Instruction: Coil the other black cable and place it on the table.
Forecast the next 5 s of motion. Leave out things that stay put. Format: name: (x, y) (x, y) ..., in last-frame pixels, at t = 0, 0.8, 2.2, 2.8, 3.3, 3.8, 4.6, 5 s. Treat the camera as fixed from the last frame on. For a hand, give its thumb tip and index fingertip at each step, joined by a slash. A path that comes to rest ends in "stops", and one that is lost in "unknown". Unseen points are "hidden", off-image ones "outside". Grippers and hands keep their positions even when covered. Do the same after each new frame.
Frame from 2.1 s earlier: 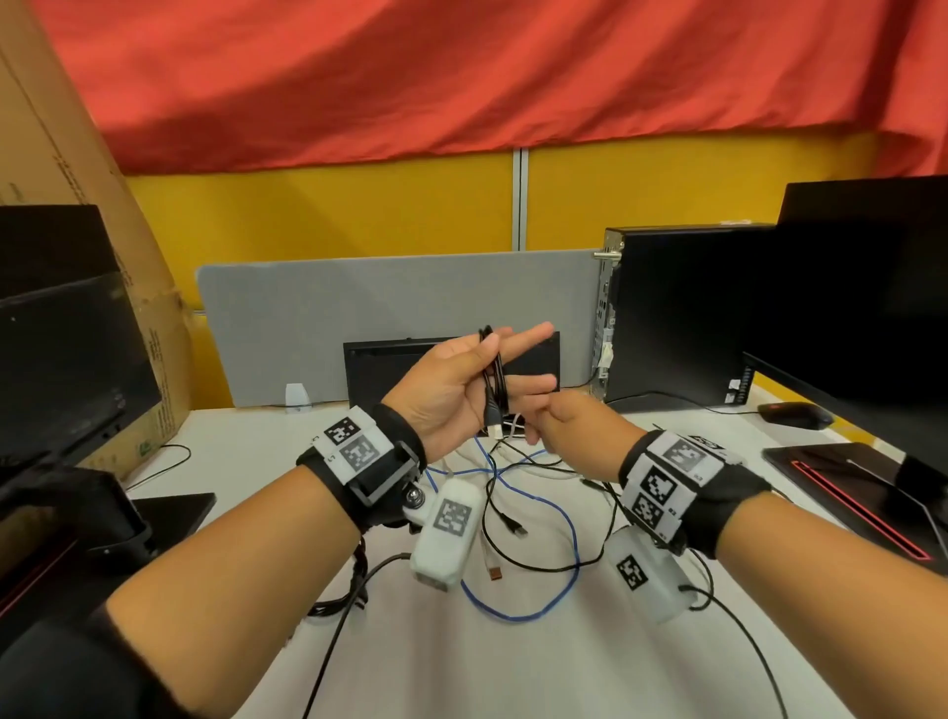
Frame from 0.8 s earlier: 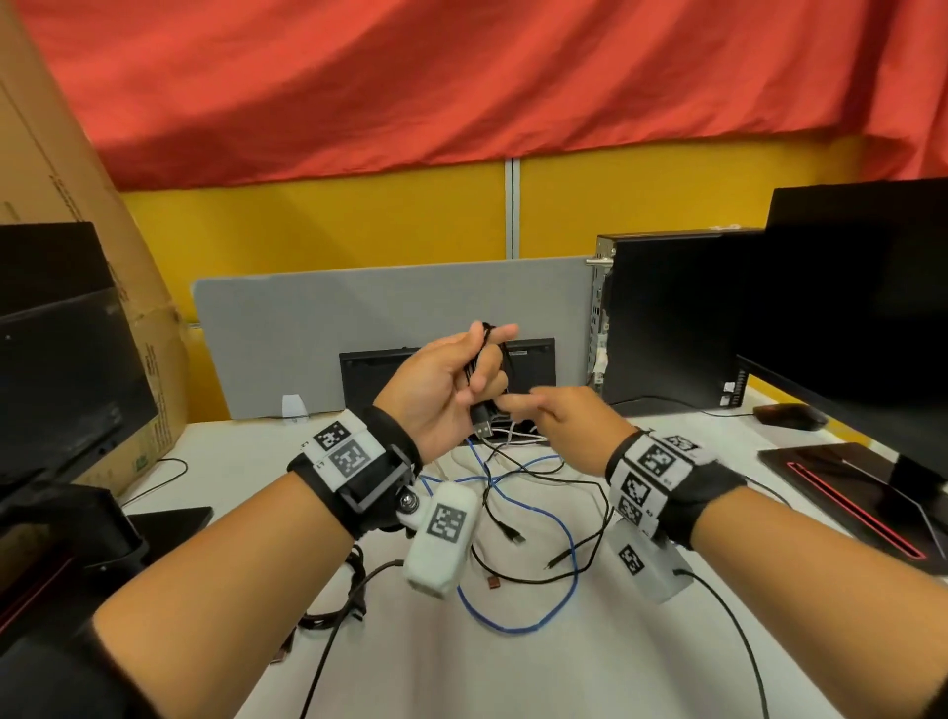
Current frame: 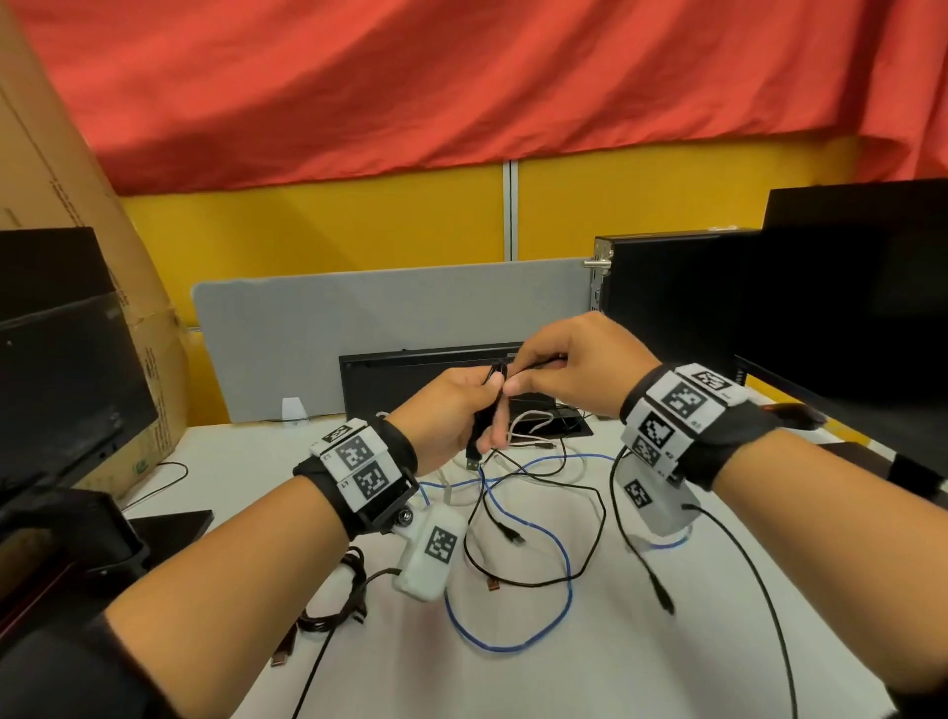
black USB cable: (493, 393) (514, 395) (511, 402) (510, 390) (482, 385) (521, 362) stops
left hand: (503, 379)/(525, 397) (502, 356)/(489, 400) (492, 343)/(501, 381) (497, 352)/(497, 374) (462, 346)/(462, 369) (481, 327)/(499, 350) (489, 339)/(507, 358) (493, 360)/(507, 368)
right hand: (501, 381)/(506, 379) (512, 393)/(496, 344) (498, 385)/(536, 376) (529, 368)/(510, 373) (557, 354)/(546, 363) (534, 369)/(517, 373) (529, 356)/(516, 370) (535, 371)/(533, 387)

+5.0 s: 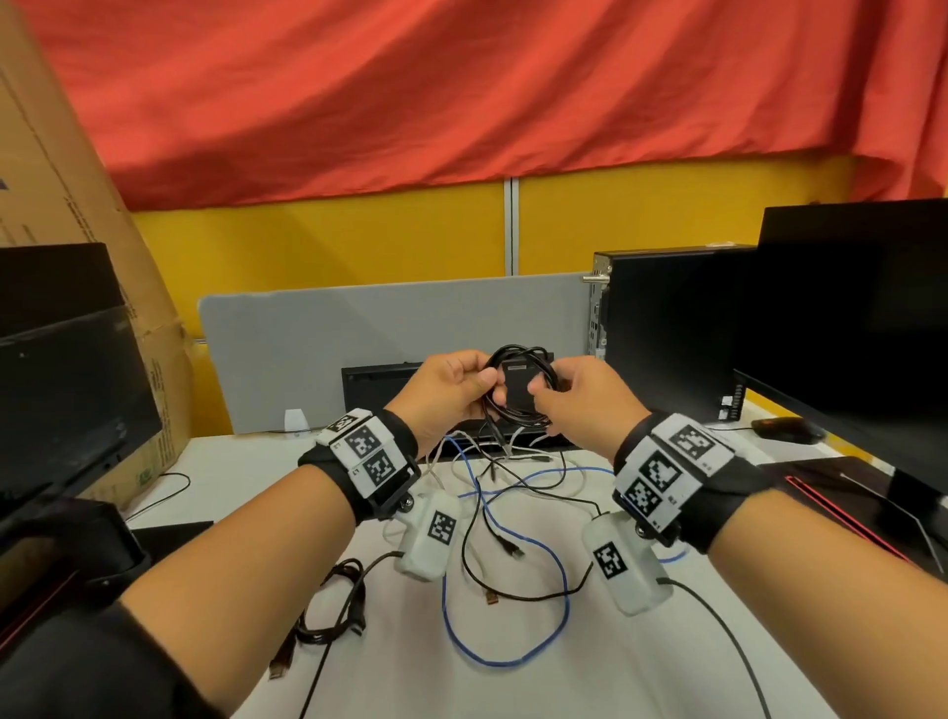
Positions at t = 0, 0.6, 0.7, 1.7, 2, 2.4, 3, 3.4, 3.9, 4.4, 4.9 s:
black USB cable: (518, 383) (495, 378) (497, 380) (504, 359) (516, 367) (517, 378) (483, 368) (513, 367) (516, 358) (534, 380) (532, 408)
left hand: (492, 373)/(505, 382) (462, 346)/(478, 360) (464, 347)/(477, 362) (469, 342)/(483, 362) (491, 368)/(505, 380) (497, 378)/(509, 381) (464, 374)/(469, 377) (504, 379)/(505, 382) (520, 384)/(524, 385) (498, 379)/(449, 325) (525, 393)/(542, 344)
right hand: (533, 385)/(532, 400) (541, 395)/(529, 389) (552, 383)/(533, 377) (519, 384)/(510, 389) (543, 374)/(530, 375) (522, 385)/(525, 395) (539, 398)/(539, 411) (540, 394)/(542, 391) (534, 372)/(536, 373) (558, 376)/(560, 357) (547, 392)/(542, 369)

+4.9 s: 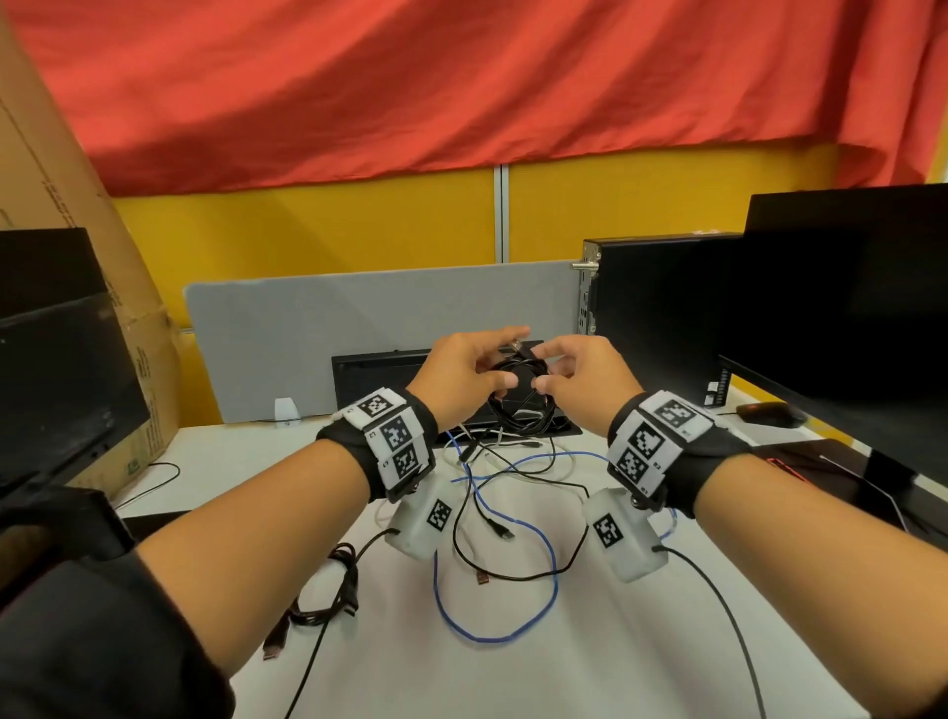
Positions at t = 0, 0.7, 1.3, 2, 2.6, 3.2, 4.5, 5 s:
black USB cable: (521, 391) (520, 393) (508, 386) (507, 388) (477, 392) (454, 397) (357, 448) (336, 516)
left hand: (514, 377)/(531, 328) (500, 382)/(507, 360) (487, 331)/(488, 340) (500, 339)/(500, 341) (467, 335)/(463, 339) (443, 338)/(444, 345) (342, 395)/(346, 403) (339, 478)/(345, 476)
right hand: (536, 376)/(531, 354) (521, 401)/(516, 365) (517, 369)/(509, 359) (510, 395)/(529, 333) (486, 385)/(492, 391) (478, 383)/(465, 378) (413, 461)/(411, 452) (374, 508)/(382, 517)

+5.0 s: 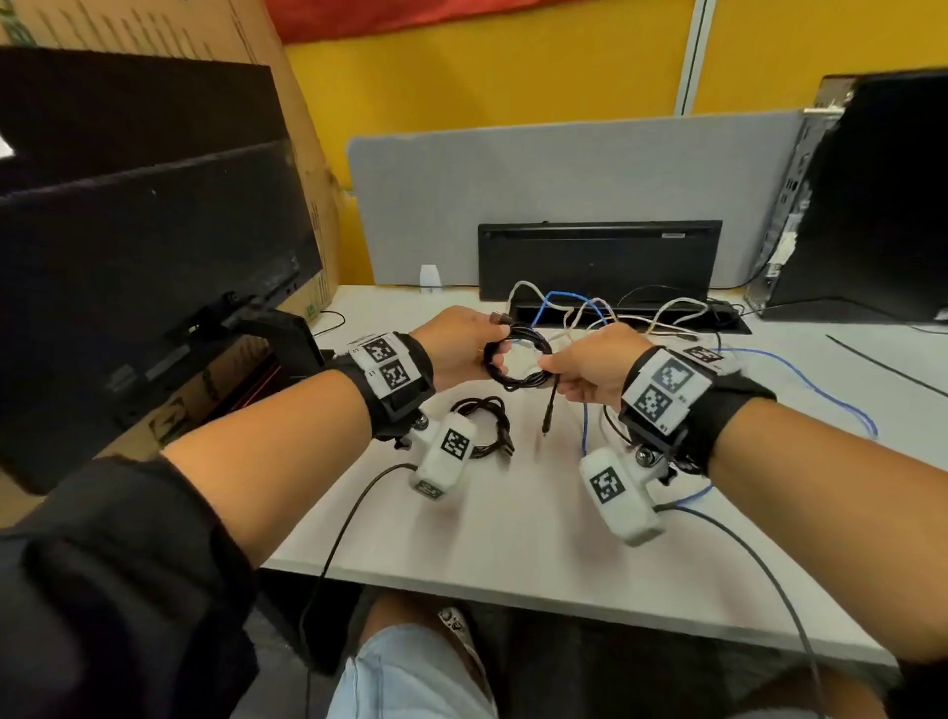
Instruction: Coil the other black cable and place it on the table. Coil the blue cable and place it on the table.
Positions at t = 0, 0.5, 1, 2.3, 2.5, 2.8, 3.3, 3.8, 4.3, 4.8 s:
black USB cable: (518, 359) (515, 430) (508, 421) (523, 414) stops
blue network cable: (587, 422) (587, 422) (587, 422) (771, 363) (781, 289) (806, 171) (822, 82) (841, 80) (879, 48) (893, 55)
left hand: (507, 331)/(513, 330) (502, 412)/(489, 408) (508, 389)/(488, 389) (709, 397)/(703, 410) (708, 283)/(695, 311) (700, 188)/(693, 218) (658, 125)/(648, 156) (668, 106)/(661, 137) (780, 93)/(760, 126) (648, 128)/(640, 155)
right hand: (539, 365)/(546, 374) (545, 445)/(549, 434) (610, 399)/(617, 398) (722, 413)/(723, 425) (757, 311)/(754, 331) (793, 208)/(788, 232) (887, 124)/(870, 148) (921, 177)/(904, 183) (818, 100)/(850, 137) outside

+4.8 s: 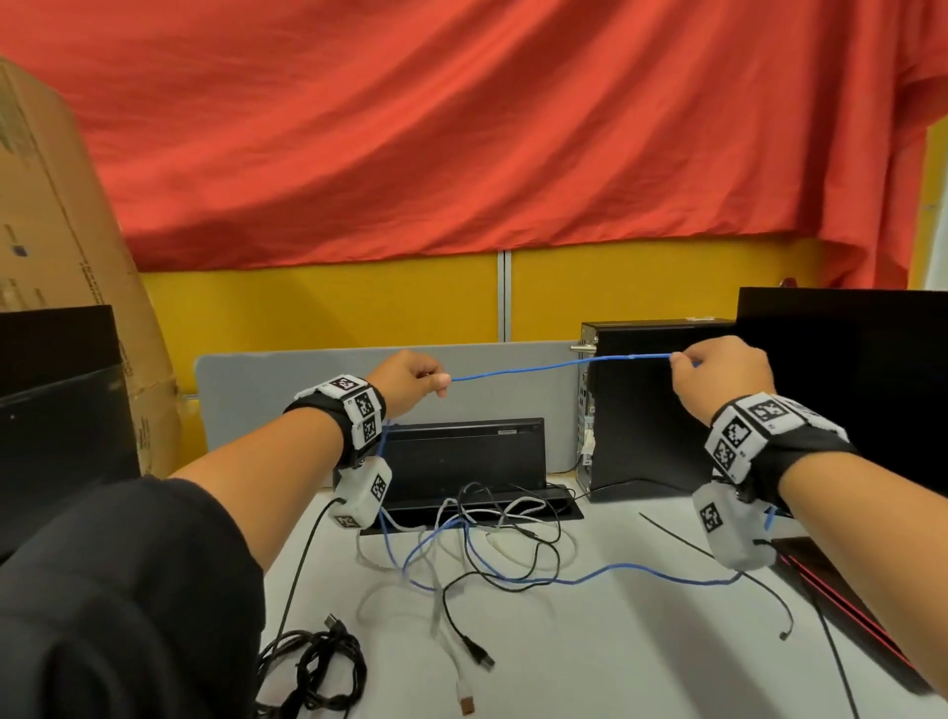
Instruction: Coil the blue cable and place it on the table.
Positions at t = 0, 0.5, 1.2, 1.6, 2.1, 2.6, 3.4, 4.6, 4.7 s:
blue network cable: (560, 365) (563, 375) (530, 387) (542, 383) (551, 424) (500, 479) (524, 474) (515, 523) (513, 510)
left hand: (447, 374)/(443, 394) (434, 368)/(430, 387) (467, 386)/(463, 406) (446, 386)/(441, 405) (485, 365)/(513, 367) (480, 438)/(478, 397) (519, 449)/(561, 461) (520, 508)/(556, 503) (519, 501)/(560, 498)
right hand: (678, 352)/(678, 383) (665, 400)/(671, 404) (585, 373)/(607, 401) (632, 364)/(647, 391) (614, 494)/(603, 512) (519, 496)/(549, 526) (548, 438)/(538, 471) (526, 472)/(539, 476) (532, 468)/(532, 469)

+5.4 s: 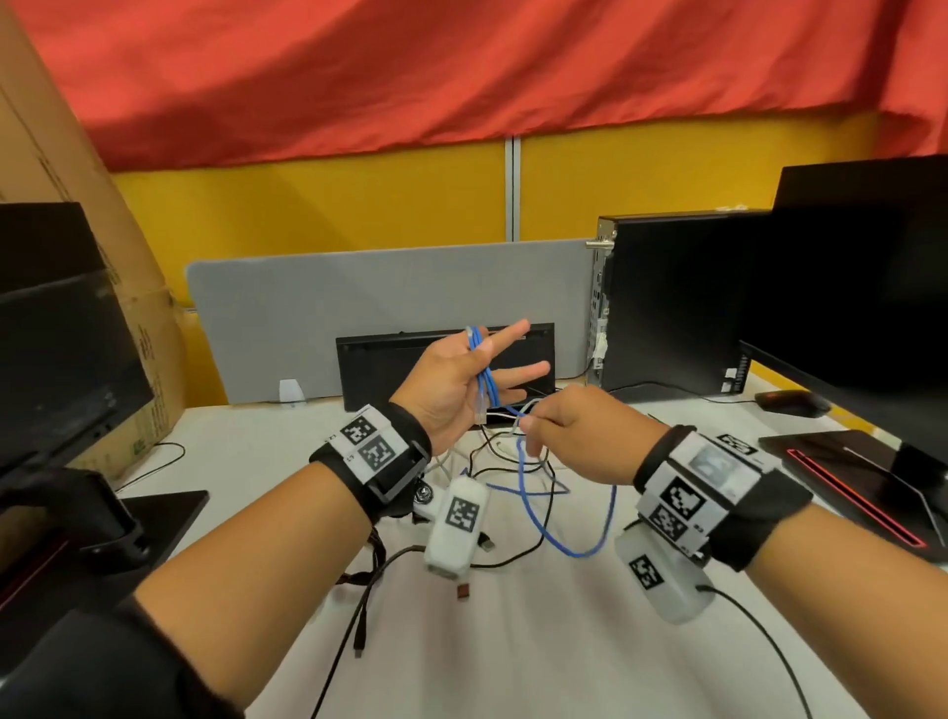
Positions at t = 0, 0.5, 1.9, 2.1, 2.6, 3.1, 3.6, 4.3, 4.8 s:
blue network cable: (493, 391) (522, 396) (511, 356) (504, 364) (506, 385) (487, 375) (450, 327) (439, 338) (497, 348)
left hand: (495, 339)/(512, 339) (523, 390)/(547, 377) (524, 363)/(530, 365) (503, 366)/(507, 381) (486, 368)/(490, 397) (484, 333)/(526, 363) (425, 285)/(475, 291) (406, 288)/(421, 284) (536, 354)/(560, 394)
right hand: (515, 416)/(528, 457) (537, 363)/(541, 374) (534, 380)/(533, 402) (552, 372)/(562, 391) (588, 378)/(591, 387) (563, 344)/(550, 335) (586, 339)/(591, 346) (558, 389)/(549, 383) (562, 354)/(515, 319)

